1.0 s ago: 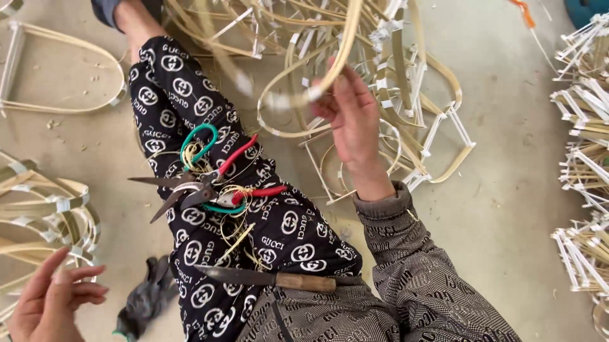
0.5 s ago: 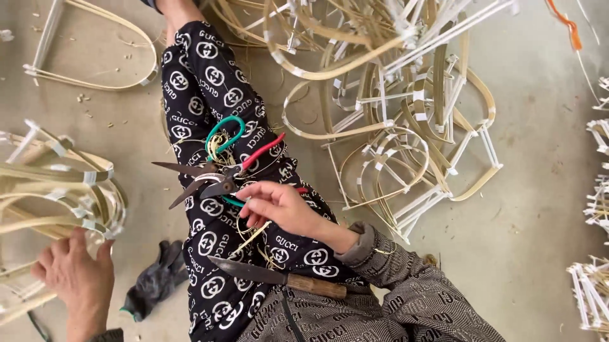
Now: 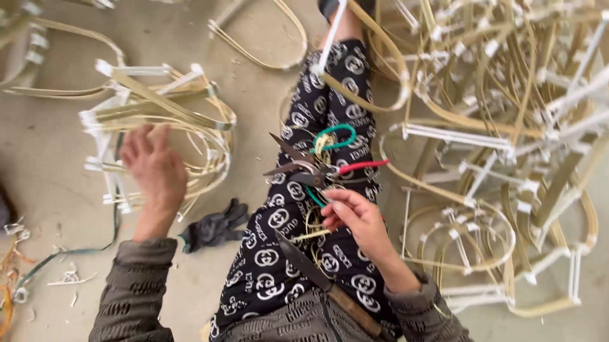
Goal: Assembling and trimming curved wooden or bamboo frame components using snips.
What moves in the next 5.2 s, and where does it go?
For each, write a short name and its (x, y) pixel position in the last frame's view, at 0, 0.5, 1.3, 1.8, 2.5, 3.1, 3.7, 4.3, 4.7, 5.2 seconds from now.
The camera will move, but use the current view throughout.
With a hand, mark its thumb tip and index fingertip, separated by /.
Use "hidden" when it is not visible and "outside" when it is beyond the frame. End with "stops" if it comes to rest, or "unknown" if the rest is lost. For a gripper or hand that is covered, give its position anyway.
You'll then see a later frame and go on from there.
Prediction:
U-shaped bamboo frame with white crossbar: (259, 31) (259, 31) (259, 28) (311, 157) (277, 215) (259, 257) (295, 265) (290, 271) (284, 275) (256, 214)
red-handled snips: (324, 175) (324, 175) (324, 175) (324, 175) (324, 175) (319, 172) (422, 174) (331, 202) (331, 206) (353, 170)
left hand: (172, 151)/(170, 129) (268, 88)/(266, 66) (256, 108)/(265, 97) (290, 209)/(305, 199) (307, 150)/(323, 132) (266, 178)/(281, 168) (297, 184)/(308, 173) (297, 189)/(310, 176) (296, 197)/(310, 186) (233, 151)/(246, 134)
right hand: (337, 206)/(326, 196) (329, 169)/(321, 153) (347, 121)/(336, 109) (317, 129)/(313, 122) (304, 182)/(304, 168) (333, 196)/(323, 147) (377, 193)/(388, 151) (339, 220)/(336, 170) (325, 214)/(330, 172) (337, 188)/(338, 168)

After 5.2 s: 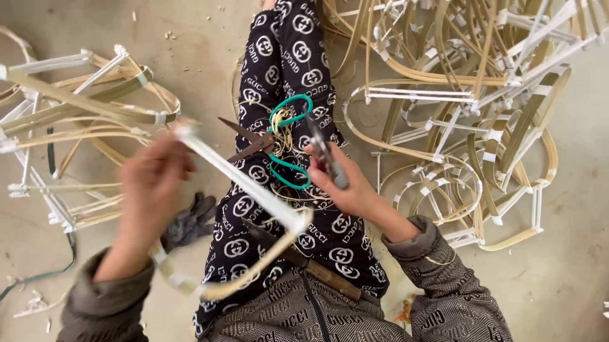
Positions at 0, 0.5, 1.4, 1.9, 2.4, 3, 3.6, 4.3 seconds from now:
U-shaped bamboo frame with white crossbar: (233, 214) (282, 212) (272, 256) (273, 266) (180, 205) (251, 173) (220, 155) (266, 234)
red-handled snips: (324, 157) (341, 141) (317, 193) (313, 201) (299, 191) (289, 197) (289, 197) hidden
left hand: (185, 162)/(196, 140) (250, 252)/(267, 208) (273, 184)/(284, 167) (272, 199)/(285, 187) (181, 138)/(191, 125) (183, 131)/(192, 114) (225, 180)/(235, 168) (232, 226)/(251, 214)
right hand: (310, 180)/(308, 157) (310, 165)/(307, 146) (321, 211)/(317, 163) (317, 209)/(310, 177) (299, 212)/(301, 162) (327, 232)/(309, 198) (277, 239)/(273, 223) (288, 231)/(272, 209)

